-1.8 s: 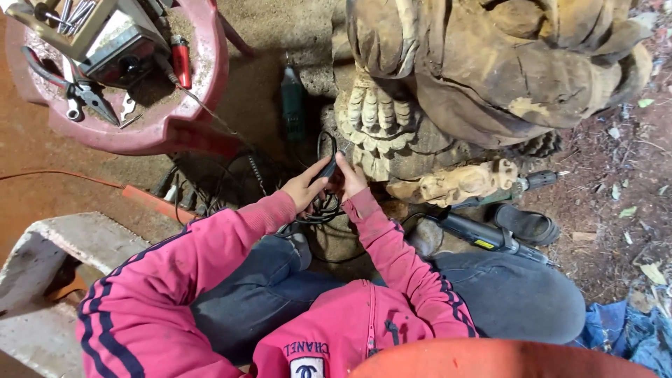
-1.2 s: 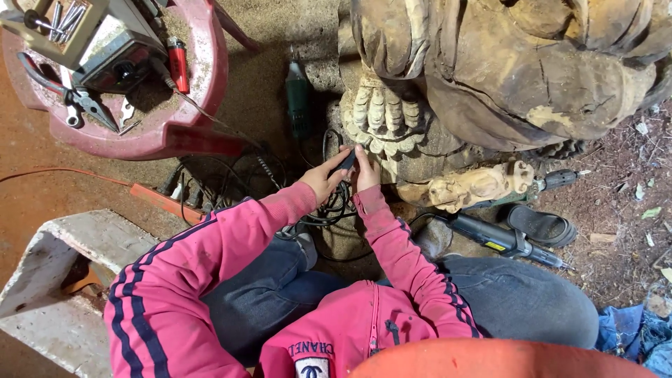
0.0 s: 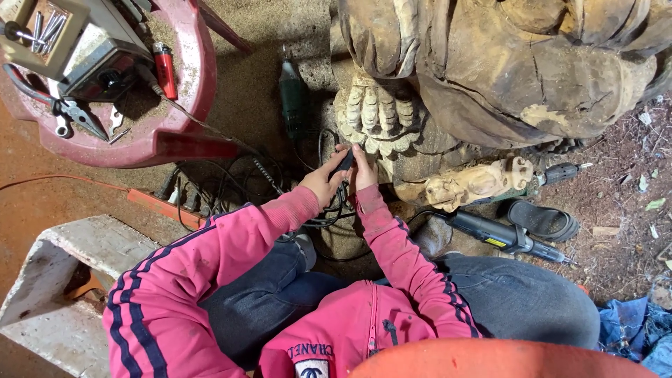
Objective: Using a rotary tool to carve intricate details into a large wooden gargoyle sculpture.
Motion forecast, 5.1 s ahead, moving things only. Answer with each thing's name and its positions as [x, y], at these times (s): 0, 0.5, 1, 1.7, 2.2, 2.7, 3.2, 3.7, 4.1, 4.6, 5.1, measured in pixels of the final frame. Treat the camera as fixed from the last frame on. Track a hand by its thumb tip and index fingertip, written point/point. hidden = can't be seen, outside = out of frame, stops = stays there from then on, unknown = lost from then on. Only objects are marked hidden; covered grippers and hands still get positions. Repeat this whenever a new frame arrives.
right hand: [352, 139]/[346, 144] [346, 140]/[343, 151] [347, 134]/[344, 149] [349, 140]/[341, 149] [339, 140]/[333, 149] [342, 147]/[333, 152] [347, 142]/[336, 147] [351, 139]/[341, 145] [343, 139]/[336, 146] stops

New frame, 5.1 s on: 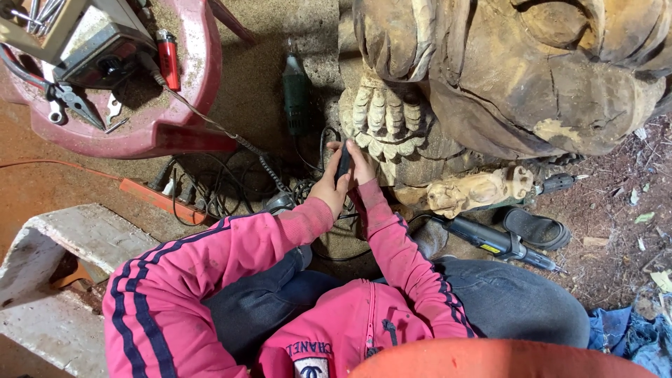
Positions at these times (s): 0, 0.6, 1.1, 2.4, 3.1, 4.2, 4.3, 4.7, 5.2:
black rotary carving handpiece: [343, 164] [336, 165] [339, 159] [352, 155] [353, 153] [342, 153] stops
left hand: [348, 173]/[342, 149] [343, 178]/[338, 151] [343, 172]/[341, 145] [355, 167]/[350, 139] [354, 167]/[349, 138] [346, 164]/[342, 138] stops
right hand: [346, 140]/[334, 147] [338, 139]/[331, 149] [345, 136]/[333, 139] [355, 129]/[343, 134] [357, 128]/[346, 133] [345, 128]/[335, 132] stops

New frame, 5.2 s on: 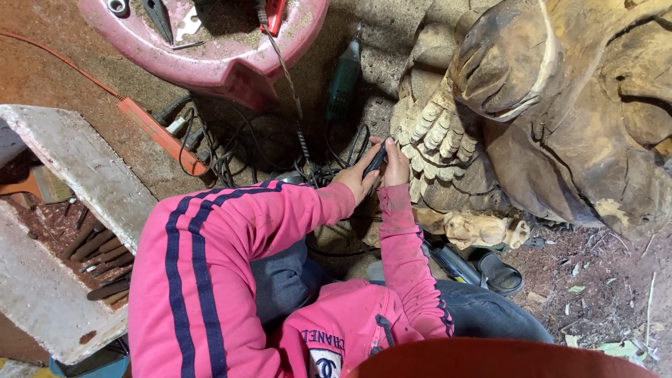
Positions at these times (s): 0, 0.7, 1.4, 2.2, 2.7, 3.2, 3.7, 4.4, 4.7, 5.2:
black rotary carving handpiece: [376, 160] [379, 156] [384, 159] [382, 160] [384, 159] [384, 158] [383, 159] [368, 169] [361, 175] [378, 185]
left hand: [377, 172]/[380, 145] [375, 168]/[385, 142] [383, 172]/[390, 145] [382, 175]/[387, 146] [384, 173]/[389, 145] [382, 173]/[386, 145] [382, 175]/[385, 145] [369, 182]/[378, 153] [359, 189]/[370, 166] [393, 209]/[391, 174]
right hand: [390, 139]/[377, 138] [397, 137]/[381, 137] [398, 141]/[382, 138] [395, 138]/[381, 131] [395, 136]/[381, 129] [395, 134]/[382, 132] [395, 135]/[381, 128] [386, 149]/[366, 142] [379, 157]/[362, 155] [385, 156]/[364, 161]

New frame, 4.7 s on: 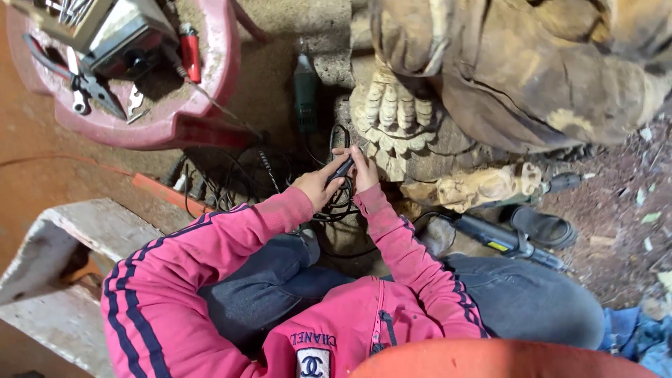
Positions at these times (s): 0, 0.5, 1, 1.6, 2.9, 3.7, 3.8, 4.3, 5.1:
black rotary carving handpiece: [341, 169] [357, 173] [362, 174] stops
left hand: [342, 182]/[346, 157] [371, 191]/[363, 158] [369, 189]/[362, 163] [368, 190]/[359, 165] [367, 194]/[355, 170] [379, 191]/[366, 161] [373, 191]/[362, 167] stops
right hand: [352, 146]/[337, 151] [356, 142]/[344, 155] [361, 143]/[349, 157] [361, 146]/[348, 158] [351, 145]/[343, 157] [367, 145]/[347, 152] [367, 145]/[345, 154] [364, 146]/[350, 154] [361, 143]/[345, 153]

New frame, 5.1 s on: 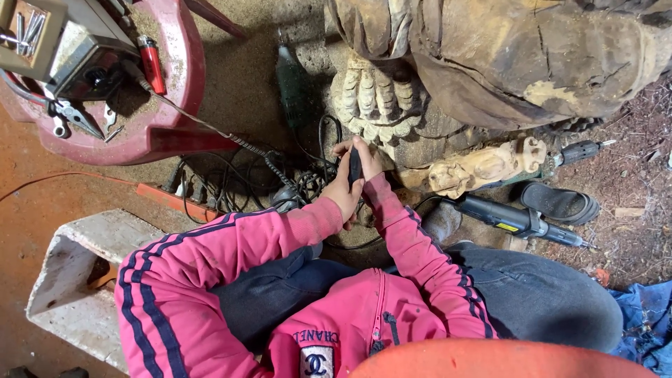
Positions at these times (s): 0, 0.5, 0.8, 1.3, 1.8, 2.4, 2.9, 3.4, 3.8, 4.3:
black rotary carving handpiece: [354, 166] [353, 167] [352, 167] [353, 163] [349, 167] [348, 167] [343, 165] [336, 160] [318, 155] [306, 150]
left hand: [358, 181]/[347, 158] [357, 184]/[346, 160] [357, 183]/[346, 159] [356, 179]/[347, 155] [354, 182]/[343, 158] [352, 182]/[342, 159] [348, 181]/[336, 158] [344, 175]/[337, 148] [314, 171]/[318, 140] [306, 166]/[313, 138]
right hand: [350, 134]/[336, 145] [346, 136]/[337, 150] [346, 134]/[339, 152] [352, 132]/[346, 152] [335, 133]/[335, 143] [349, 134]/[340, 153] [330, 133]/[327, 153] [336, 135]/[333, 149] [326, 145]/[320, 154] [315, 140]/[312, 144]

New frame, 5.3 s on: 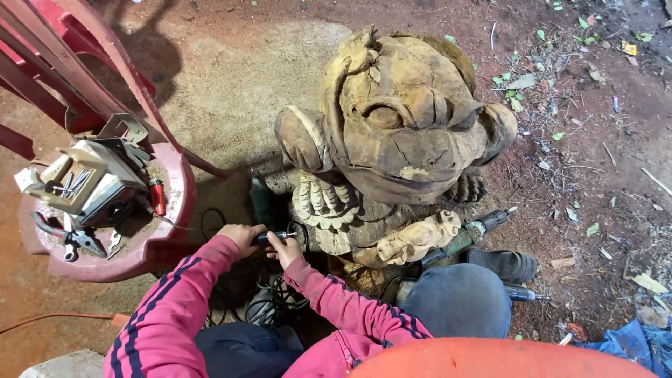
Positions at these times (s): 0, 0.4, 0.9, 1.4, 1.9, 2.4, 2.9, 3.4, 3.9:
black rotary carving handpiece: [265, 238] [262, 237] [260, 238] [273, 228] [279, 225] [280, 222] stops
left hand: [257, 248]/[263, 230] [256, 248]/[259, 231] [251, 249]/[257, 232] [261, 239]/[271, 222] [265, 234]/[275, 217] [263, 224]/[275, 215] [264, 220]/[281, 213] [263, 221]/[277, 215] [265, 220]/[273, 218]
right hand: [266, 233]/[268, 240] [263, 229]/[268, 236] [262, 230]/[264, 238] [280, 222]/[278, 232] [286, 216]/[283, 223] stops

